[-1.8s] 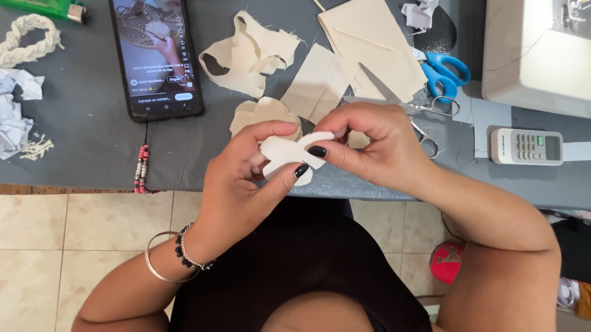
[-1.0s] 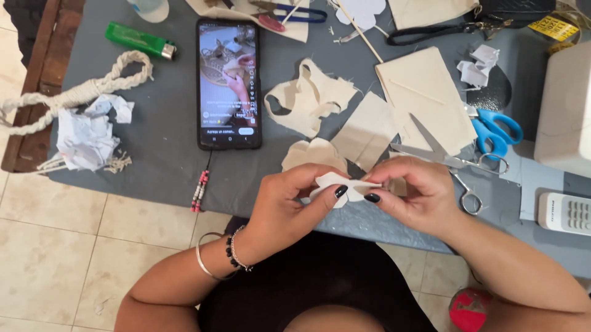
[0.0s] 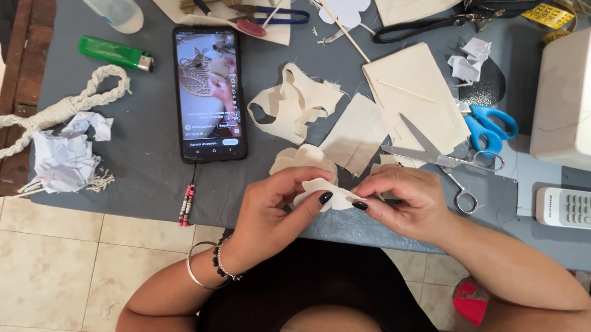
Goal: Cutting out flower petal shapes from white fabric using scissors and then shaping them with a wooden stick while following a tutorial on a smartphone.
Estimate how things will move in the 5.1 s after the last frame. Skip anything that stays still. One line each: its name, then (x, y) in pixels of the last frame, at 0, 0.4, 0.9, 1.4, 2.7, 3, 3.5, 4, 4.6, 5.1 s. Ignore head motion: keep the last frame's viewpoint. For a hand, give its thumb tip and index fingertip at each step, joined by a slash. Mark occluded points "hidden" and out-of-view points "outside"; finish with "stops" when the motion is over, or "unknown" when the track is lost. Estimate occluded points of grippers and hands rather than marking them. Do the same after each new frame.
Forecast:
white fabric flower cutout: (330, 196) (328, 194) (328, 195) (327, 329) (317, 281) (317, 280) (324, 221) (330, 189) stops
left hand: (324, 197)/(327, 178) (324, 197)/(328, 178) (324, 198)/(328, 178) (317, 319)/(336, 317) (302, 262)/(311, 270) (299, 264)/(314, 270) (309, 220)/(317, 210) (324, 198)/(329, 179) (315, 190)/(327, 174) (314, 191)/(328, 175)
right hand: (361, 202)/(358, 193) (360, 203)/(357, 193) (360, 202)/(357, 192) (376, 172)/(370, 163) (324, 195)/(316, 202) (310, 208)/(304, 205) (326, 259)/(322, 208) (347, 183)/(342, 176) (351, 176)/(343, 173) (353, 177)/(345, 173)

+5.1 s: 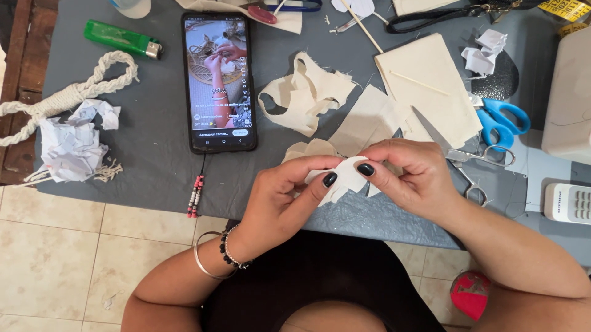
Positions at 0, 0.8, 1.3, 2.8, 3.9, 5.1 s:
white fabric flower cutout: (340, 177) (340, 176) (341, 199) (323, 176) stops
short wooden stick: (416, 81) (416, 81) (426, 86) hidden (362, 322) (378, 246)
left hand: (328, 180)/(342, 164) (329, 178)/(342, 163) (329, 201)/(349, 181) (366, 248)/(359, 250) (345, 302)/(352, 313) (362, 252)/(374, 232)
right hand: (366, 166)/(357, 163) (366, 166)/(357, 162) (472, 103)/(462, 97) (379, 254)/(388, 250) (365, 328)/(379, 316) (379, 245)/(390, 241)

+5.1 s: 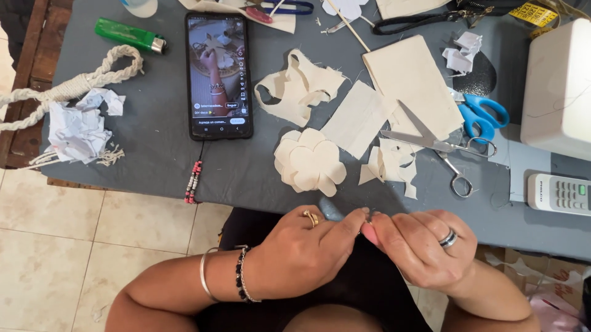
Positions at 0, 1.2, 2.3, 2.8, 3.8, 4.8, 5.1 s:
white fabric flower cutout: (316, 164) (317, 171) (351, 172) (336, 155) (334, 143) (364, 169) (366, 169)
short wooden stick: (366, 220) (240, 159) stops
silver metal scissors: (436, 145) (436, 145) (436, 145) (438, 153) (440, 259) (384, 207) (386, 205)
left hand: (352, 231)/(363, 211) (305, 179)/(305, 150) (340, 182)/(341, 156) (321, 170)/(318, 139) (325, 177)/(337, 158) (342, 197)/(364, 116) (342, 200)/(364, 109)
right hand: (367, 224)/(378, 220) (335, 160)/(341, 156) (377, 177)/(373, 167) (466, 184)/(458, 155) (443, 307)/(422, 248) (397, 274)/(395, 241) (397, 272)/(395, 238)

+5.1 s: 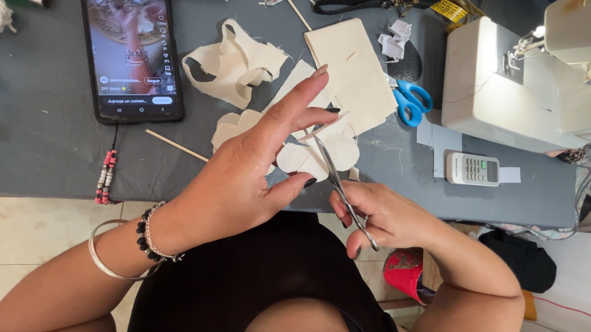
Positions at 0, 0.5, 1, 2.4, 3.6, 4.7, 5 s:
white fabric flower cutout: (319, 148) (320, 149) (318, 151) (297, 155) (252, 152) (258, 159) (257, 160)
silver metal scissors: (338, 184) (336, 184) (335, 184) (336, 198) (376, 110) (369, 110) (369, 110)
left hand: (296, 181)/(317, 78) (299, 178)/(325, 77) (297, 183)/(322, 81) (289, 181)/(291, 90) (242, 158)/(225, 95) (218, 194)/(235, 188) (196, 218)/(192, 209)
right hand: (351, 250)/(346, 217) (352, 251)/(346, 220) (349, 252)/(346, 220) (336, 244)/(355, 223) (400, 144)/(394, 109) (263, 168)/(251, 154) (200, 177)/(208, 159)

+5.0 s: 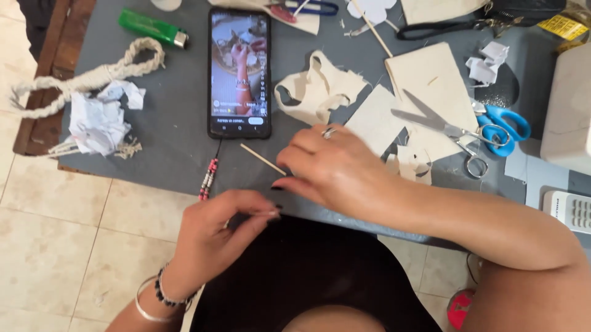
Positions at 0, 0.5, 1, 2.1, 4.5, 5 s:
short wooden stick: (264, 160) (265, 161) (322, 169) (339, 172) (270, 211) (321, 211)
clear plastic glue bottle: (166, 4) (166, 4) hidden hidden hidden (543, 171)
small white fabric petal: (273, 214) (252, 202) (320, 162) (327, 165) (259, 198) (312, 187)
left hand: (271, 217)/(269, 209) (252, 205)/(258, 196) (312, 172)/(316, 121) (323, 171)/(327, 125) (260, 207)/(260, 190) (310, 195)/(314, 178)
right hand: (277, 182)/(287, 166) (291, 169)/(291, 164) (338, 180)/(340, 164) (343, 174)/(341, 168) unknown

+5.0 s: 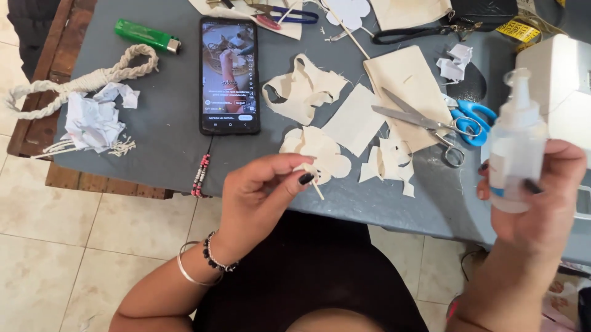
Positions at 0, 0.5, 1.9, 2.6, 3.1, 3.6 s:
short wooden stick: (315, 184) (313, 176) (314, 188) (325, 202) (339, 194) (330, 213)
clear plastic glue bottle: (515, 149) (525, 170) (421, 155) (526, 242) (483, 205) (471, 131)
small white fabric petal: (306, 170) (309, 155) (322, 160) (335, 176) (349, 170) (345, 195)
left hand: (304, 178)/(307, 161) (301, 161)/(310, 144) (318, 172)/(323, 150) (325, 188)/(335, 158) (340, 181)/(349, 158) (332, 203)/(346, 184)
right hand: (526, 182)/(545, 152) outside/(587, 145) (511, 259)/(468, 170) outside/(588, 229) (587, 291)/(524, 192) (392, 134)/(404, 91)

